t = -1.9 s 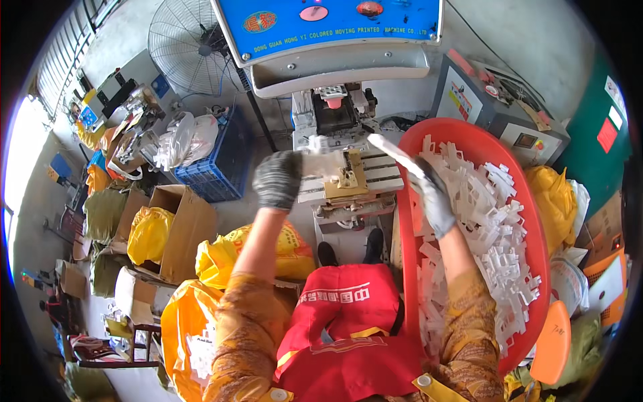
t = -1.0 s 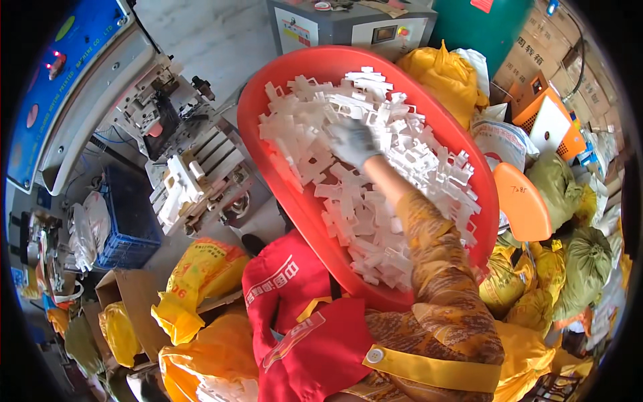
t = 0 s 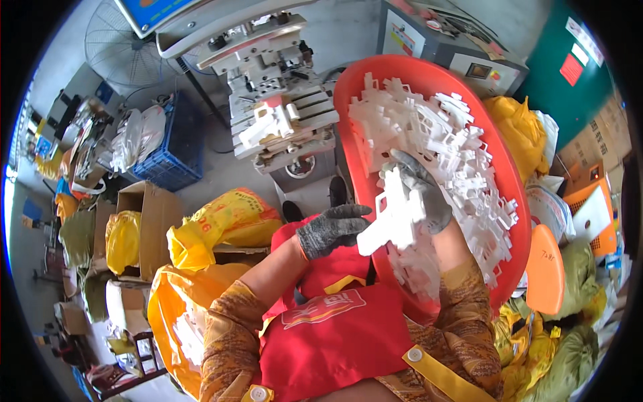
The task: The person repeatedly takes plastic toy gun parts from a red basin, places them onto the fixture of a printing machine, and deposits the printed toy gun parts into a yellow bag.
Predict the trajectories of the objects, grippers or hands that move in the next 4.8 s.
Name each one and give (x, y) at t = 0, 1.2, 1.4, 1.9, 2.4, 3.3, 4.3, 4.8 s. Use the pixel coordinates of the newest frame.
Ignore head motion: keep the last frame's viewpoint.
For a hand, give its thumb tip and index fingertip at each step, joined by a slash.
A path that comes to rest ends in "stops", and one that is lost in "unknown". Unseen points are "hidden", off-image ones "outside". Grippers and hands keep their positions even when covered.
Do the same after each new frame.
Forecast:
white plastic toy gun part: (266, 124) (237, 110) (181, 183) hidden hidden hidden hidden hidden
white plastic toy gun part: (394, 213) (304, 86) (274, 124) (270, 122) (270, 122) (270, 122) (150, 258) hidden
left hand: (359, 242)/(372, 226) (213, 116)/(213, 118) (160, 196)/(161, 188) (137, 286)/(140, 291) (209, 224)/(205, 220) (241, 176)/(237, 170) (139, 268)/(137, 259) (138, 290)/(140, 289)
right hand: (404, 175)/(392, 156) (331, 98)/(325, 82) (298, 117)/(281, 107) (368, 149)/(366, 132) (464, 189)/(469, 182) (473, 212)/(481, 203) (290, 117)/(271, 111) (339, 139)/(332, 122)

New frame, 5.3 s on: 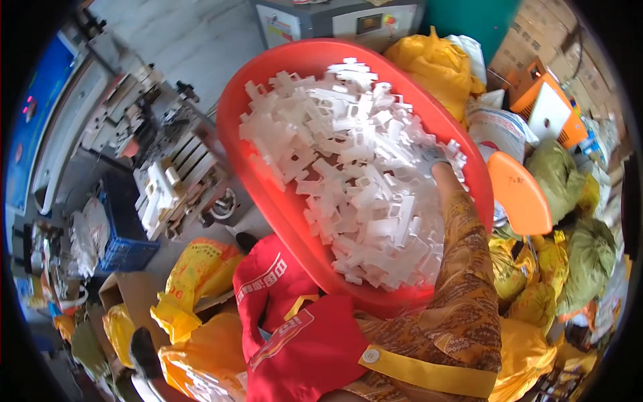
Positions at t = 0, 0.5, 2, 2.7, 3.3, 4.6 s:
white plastic toy gun part: (158, 195) (158, 195) (142, 374) hidden hidden hidden
white plastic toy gun part: hidden (377, 182) (152, 189) (147, 198) (194, 292) (157, 397)
large open yellow bag: (206, 362) (206, 362) (206, 362) (206, 362) (217, 392) outside
left hand: (145, 332)/(145, 329) (169, 310)/(165, 307) (139, 393)/(141, 387) outside outside outside
right hand: (416, 160)/(421, 144) (399, 162)/(398, 160) (178, 177)/(164, 174) (174, 180)/(165, 181) (232, 262)/(207, 263) (177, 382)/(167, 376)

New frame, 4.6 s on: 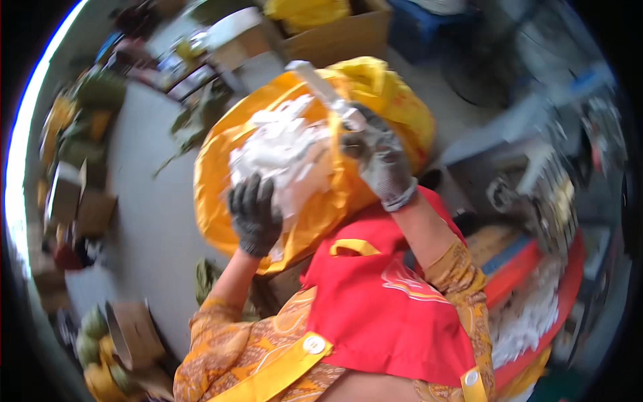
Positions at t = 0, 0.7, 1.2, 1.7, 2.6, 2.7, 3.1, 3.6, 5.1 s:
white plastic toy gun part: (327, 92) (560, 199) (567, 206) (567, 206) (567, 201) (572, 192) (457, 103) hidden hidden
white plastic toy gun part: hidden hidden hidden hidden (542, 292) (563, 273) (560, 187) (555, 191) (555, 191)
large open yellow bag: (281, 166) (333, 164) stops
left hand: (280, 208)/(274, 183) (397, 172)/(416, 150) (360, 59)/(346, 44) (398, 70)/(399, 63) (554, 183)/(553, 172) (559, 167)/(554, 158) (405, 75)/(401, 74) (315, 91)/(307, 82) (461, 218)/(461, 205)
right hand: (356, 138)/(353, 113) (559, 226)/(568, 210) (525, 259)/(538, 249) (483, 336)/(489, 328) (529, 312)/(536, 303) (547, 294)/(555, 283) (557, 214)/(566, 193) (537, 238)/(549, 228) (473, 356)/(478, 349)

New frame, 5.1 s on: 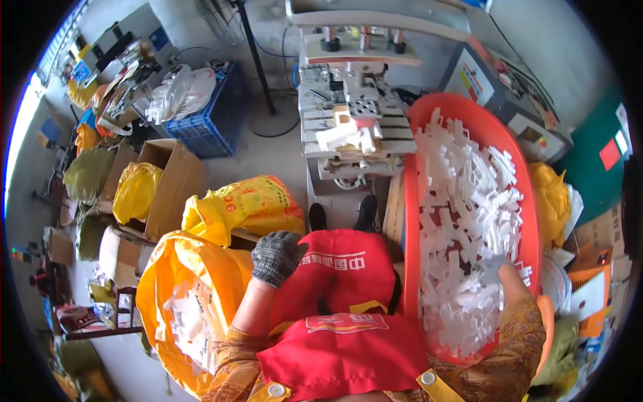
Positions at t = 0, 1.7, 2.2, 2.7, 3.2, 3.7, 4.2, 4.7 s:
white plastic toy gun part: hidden (348, 131) (348, 131) (348, 131) (348, 131) (353, 121) (204, 219) hidden
white plastic toy gun part: hidden hidden hidden hidden hidden (489, 206) (352, 132) (347, 130)
left hand: (306, 246)/(299, 237) (217, 251)/(214, 242) (281, 249)/(283, 239) (264, 256)/(263, 248) (302, 208)/(297, 199) (341, 119)/(333, 114) (175, 222)/(179, 219) (166, 259)/(166, 258)
right hand: (482, 280)/(482, 269) (498, 279)/(510, 265) (463, 287)/(472, 281) (484, 263)/(489, 255) (471, 260)/(484, 251) (495, 228)/(496, 216) (383, 138)/(369, 120) (459, 179)/(459, 171)

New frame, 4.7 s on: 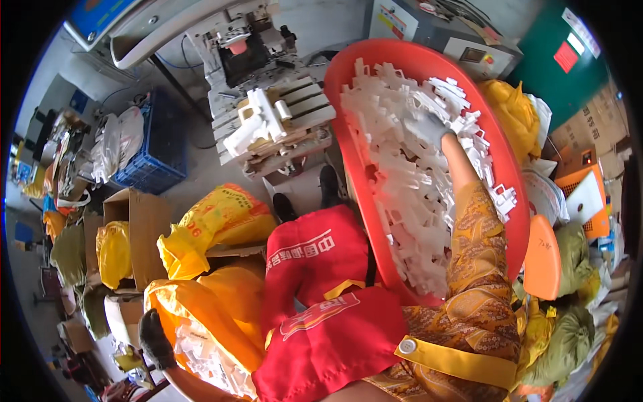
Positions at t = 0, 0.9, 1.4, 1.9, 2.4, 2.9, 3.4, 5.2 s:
white plastic toy gun part: (256, 123) (256, 123) (256, 123) (256, 123) (253, 112) (155, 305) hidden hidden
white plastic toy gun part: hidden (417, 182) (364, 206) (339, 205) (344, 115) (254, 117) (254, 162) (253, 126)
left hand: (154, 316)/(155, 314) (265, 257)/(261, 249) (350, 195)/(342, 178) (312, 203)/(310, 195) (230, 113)/(225, 121) (142, 323)/(146, 322) (152, 344)/(158, 343) (222, 138)/(217, 131)
right hand: (405, 125)/(403, 116) (421, 174)/(414, 163) (381, 193)/(381, 172) (364, 220)/(360, 197) (372, 144)/(366, 119) (275, 119)/(259, 111) (292, 159)/(271, 146) (315, 123)/(307, 106)

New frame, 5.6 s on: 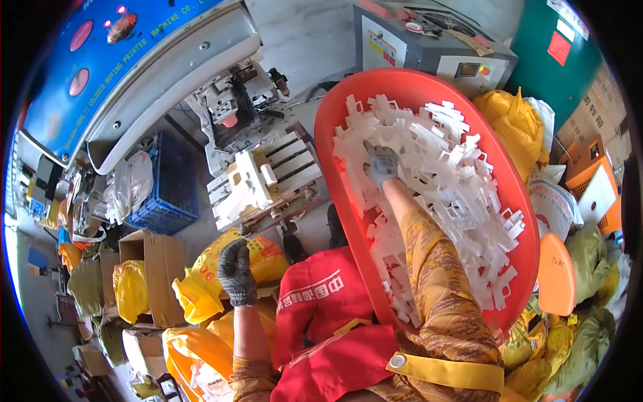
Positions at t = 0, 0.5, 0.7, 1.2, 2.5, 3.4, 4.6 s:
white plastic toy gun part: (242, 189) (242, 189) (242, 189) (242, 189) (179, 369) hidden hidden
white plastic toy gun part: hidden hidden hidden hidden (248, 183) (245, 189) (263, 178)
white plastic toy gun part: hidden hidden hidden hidden hidden (422, 202) (407, 181)
left hand: (243, 251)/(239, 244) (245, 274)/(244, 266) (244, 272)/(244, 264) (244, 250)/(241, 243) (160, 376)/(158, 373) (213, 312)/(209, 309) (241, 192)/(235, 189)
right hand: (370, 163)/(369, 140) (423, 260)/(419, 253) (422, 254)/(424, 240) (414, 247)/(421, 228) (273, 190)/(259, 179) (428, 216)/(423, 207) (419, 214)/(416, 193)

